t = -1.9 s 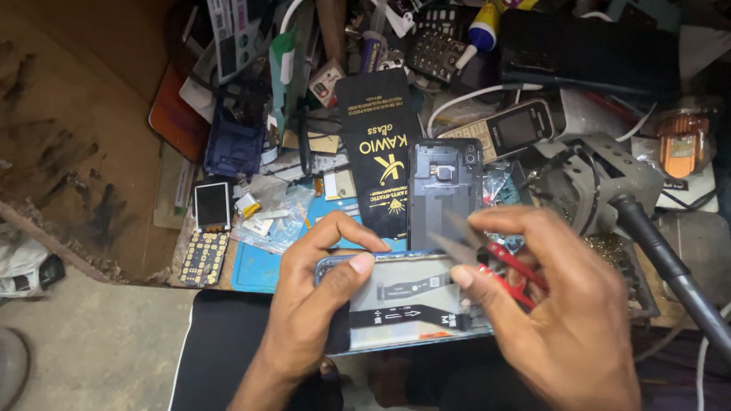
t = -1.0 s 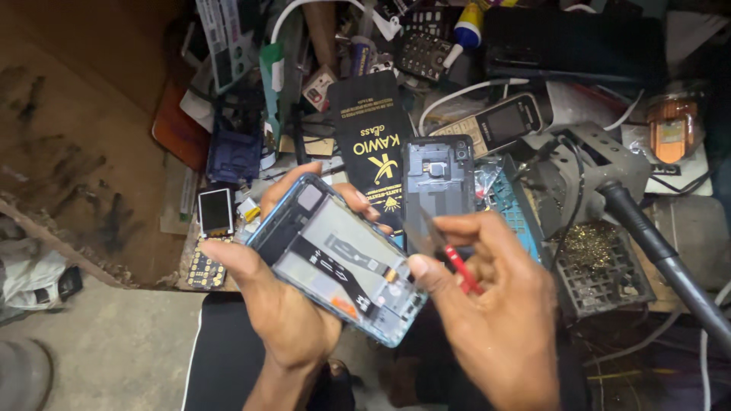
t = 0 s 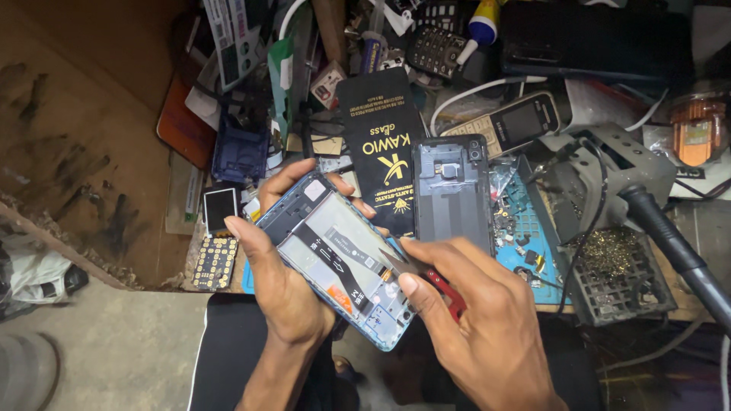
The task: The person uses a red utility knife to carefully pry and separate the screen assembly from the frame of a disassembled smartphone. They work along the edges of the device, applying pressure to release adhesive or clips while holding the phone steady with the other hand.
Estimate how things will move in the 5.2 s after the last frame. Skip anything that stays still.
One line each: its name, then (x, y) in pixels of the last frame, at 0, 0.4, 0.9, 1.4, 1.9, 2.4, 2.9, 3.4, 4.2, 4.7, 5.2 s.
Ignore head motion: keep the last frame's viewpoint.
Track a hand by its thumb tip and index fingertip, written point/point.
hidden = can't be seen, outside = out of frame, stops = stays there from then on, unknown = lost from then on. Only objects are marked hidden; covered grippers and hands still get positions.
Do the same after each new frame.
opened blue smartphone frame: (340, 260) (341, 262) (337, 264) (336, 263) (338, 264) (341, 266) (369, 300) (365, 303) (373, 315) stops
red-handled thread snips: (432, 279) (428, 279) (431, 283) (425, 286) (440, 275) (428, 270) (418, 273) (418, 279) (417, 278) (405, 274) (403, 272)
left hand: (222, 224)/(310, 167) (225, 224)/(311, 170) (225, 223)/(309, 171) (226, 221)/(309, 169) (229, 219)/(311, 170) (231, 218)/(312, 171) (371, 247)/(375, 227) (411, 264)/(400, 242) (389, 253)/(388, 234) (373, 247)/(377, 231) (380, 251)/(377, 233)
right hand: (407, 278)/(411, 244) (404, 271)/(407, 242) (408, 271)/(409, 249) (425, 266)/(405, 248) (412, 276)/(422, 225) (422, 265)/(417, 226) (422, 267)/(416, 205) (437, 268)/(441, 233) (444, 267)/(424, 230) (430, 288)/(417, 254) (414, 302)/(409, 270)

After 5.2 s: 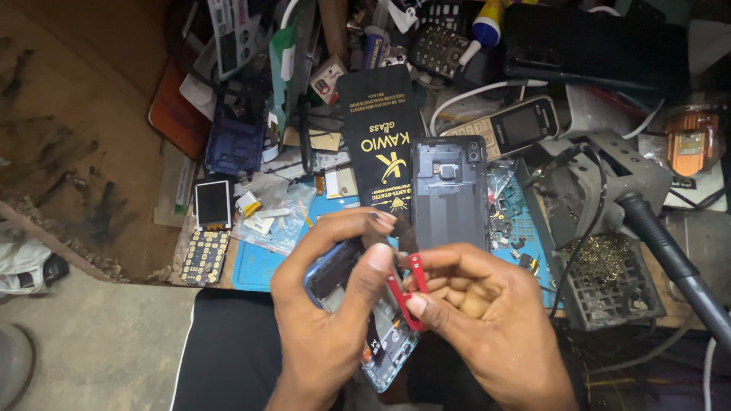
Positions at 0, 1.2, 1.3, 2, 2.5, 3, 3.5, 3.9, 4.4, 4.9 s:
opened blue smartphone frame: (372, 313) (376, 316) (373, 316) (370, 306) (377, 312) (374, 308) (373, 312) (385, 314) (399, 319) (396, 311)
red-handled thread snips: (404, 272) (402, 269) (401, 267) (426, 276) (427, 269) (425, 272) (417, 272) (421, 275) (425, 274) (420, 280)
left hand: (384, 250)/(381, 232) (389, 251)/(384, 232) (388, 251)/(386, 233) (418, 284)/(399, 275) (391, 256)/(381, 234) (385, 267)/(386, 244) (421, 291)/(403, 253) (427, 288)/(408, 250) (437, 290)/(415, 254) (449, 307)/(420, 234)
right hand: (414, 302)/(409, 269) (416, 295)/(408, 260) (419, 292)/(409, 258) (450, 273)/(452, 240) (458, 273)/(458, 232) (462, 271)/(464, 224) (437, 288)/(433, 249) (438, 288)/(428, 259) (435, 287)/(430, 265) (425, 291)/(418, 270)

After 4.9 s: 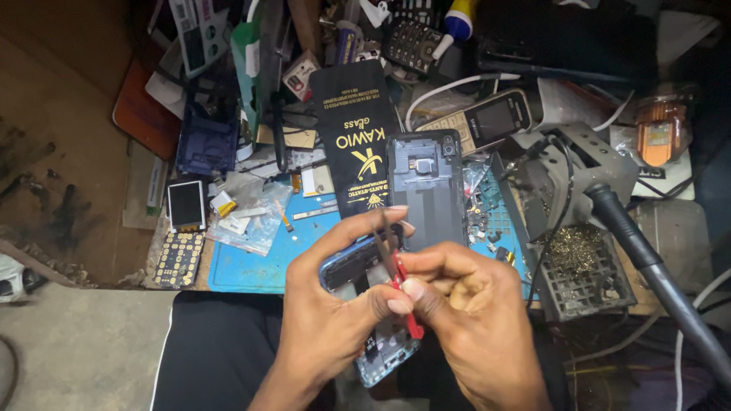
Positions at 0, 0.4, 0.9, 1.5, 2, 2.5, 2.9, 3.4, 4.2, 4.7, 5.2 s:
opened blue smartphone frame: (371, 306) (362, 316) (339, 304) (338, 304) (345, 312) (343, 316) (349, 310) (349, 311) (343, 318) (345, 321) (353, 308)
red-handled thread snips: (397, 274) (391, 287) (352, 309) (412, 277) (412, 264) (400, 273) (401, 273) (400, 274) (393, 267) (384, 263) (427, 272)
left hand: (422, 300)/(395, 228) (405, 269)/(371, 227) (341, 221)/(331, 221) (342, 239)/(351, 231) (359, 238)/(358, 240) (394, 276)/(381, 263) (400, 285)/(387, 265) (403, 287)/(390, 273) (395, 277)/(378, 259) (377, 263)/(365, 253) (392, 283)/(390, 232)
right hand: (405, 285)/(397, 264) (406, 261)/(391, 253) (370, 381)/(339, 320) (486, 261)/(387, 248) (449, 252)/(436, 233) (421, 270)/(401, 260) (416, 281)/(400, 268) (414, 279)/(404, 254) (410, 278)/(396, 258) (410, 278)/(380, 269) (468, 262)/(408, 249)

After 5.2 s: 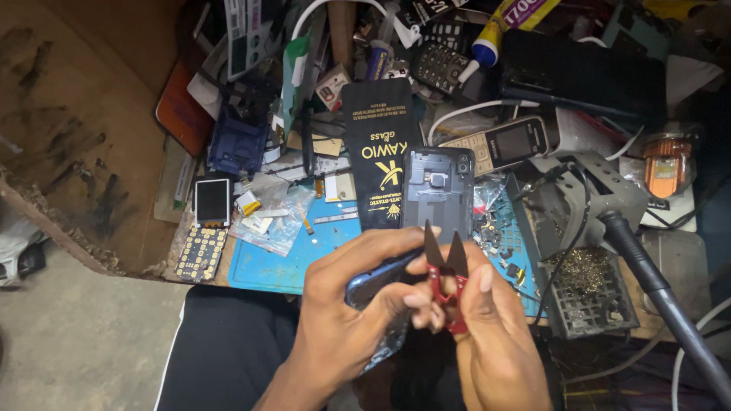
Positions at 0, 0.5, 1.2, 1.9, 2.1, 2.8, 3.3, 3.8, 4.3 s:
opened blue smartphone frame: (382, 308) (368, 297) (350, 279) (350, 282) (349, 281) (342, 277) (345, 280) (348, 279) (364, 286)
red-handled thread snips: (448, 281) (457, 272) (446, 293) (434, 291) (433, 293) (426, 295) (428, 294) (423, 293) (431, 291)
left hand: (422, 287)/(418, 241) (339, 234)/(371, 197) (234, 218)/(330, 178) (233, 209)/(336, 187) (231, 214)/(332, 188) (218, 218)/(317, 182) (224, 222)/(321, 188) (227, 224)/(323, 186) (246, 252)/(326, 195)
right hand: (490, 273)/(428, 259) (442, 272)/(449, 255) (415, 281)/(429, 260) (406, 281)/(417, 245) (408, 283)/(415, 255) (400, 288)/(408, 258) (403, 278)/(409, 261) (394, 286)/(414, 249) (404, 277)/(413, 255)

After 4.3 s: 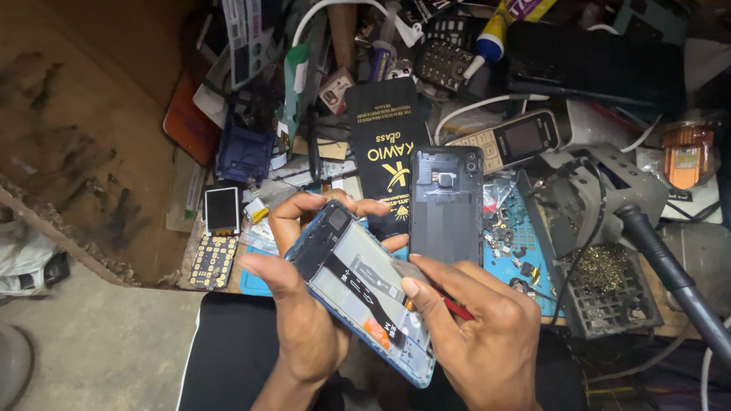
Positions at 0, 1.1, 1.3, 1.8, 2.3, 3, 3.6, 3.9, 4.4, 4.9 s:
opened blue smartphone frame: (365, 292) (351, 310) (346, 318) (347, 319) (351, 272) (351, 268) (351, 274) (351, 274) (349, 273) (349, 289)
red-handled thread snips: (439, 295) (446, 308) (443, 313) (442, 313) (462, 298) (441, 298) (436, 292) (434, 291) (433, 292) (428, 298)
left hand: (244, 262)/(326, 201) (250, 212)/(357, 210) (259, 209)/(363, 214) (270, 207)/(368, 218) (248, 189)/(349, 165) (240, 202)/(334, 174) (239, 215)/(332, 181) (238, 221)/(328, 186) (237, 222)/(324, 184) (224, 234)/(316, 195)
right hand: (410, 281)/(418, 257) (413, 310)/(417, 264) (409, 319)/(410, 273) (412, 312)/(411, 286) (431, 295)/(433, 259) (411, 297)/(418, 263) (411, 288)/(420, 259) (408, 281)/(418, 262) (409, 274)/(417, 261) (395, 291)/(409, 262)

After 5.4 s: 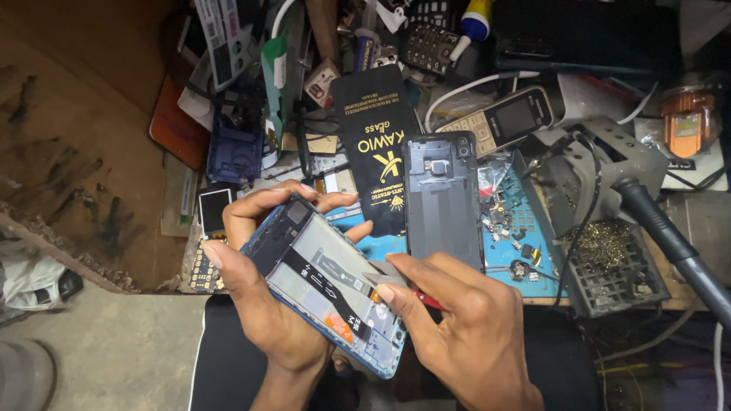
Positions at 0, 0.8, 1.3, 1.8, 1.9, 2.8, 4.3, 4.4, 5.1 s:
opened blue smartphone frame: (327, 284) (329, 288) (330, 293) (330, 289) (332, 290) (339, 293) (324, 311) (324, 310) (329, 299)
left hand: (194, 244)/(286, 197) (198, 244)/(285, 203) (211, 247)/(286, 201) (215, 244)/(287, 200) (219, 244)/(288, 201) (227, 260)/(293, 211) (233, 209)/(314, 205) (228, 209)/(313, 203) (225, 225)/(309, 201)
right hand: (387, 287)/(396, 260) (388, 282)/(395, 258) (383, 289)/(392, 263) (385, 286)/(394, 266) (386, 287)/(393, 265) (386, 284)/(395, 260) (394, 311)/(398, 271) stops

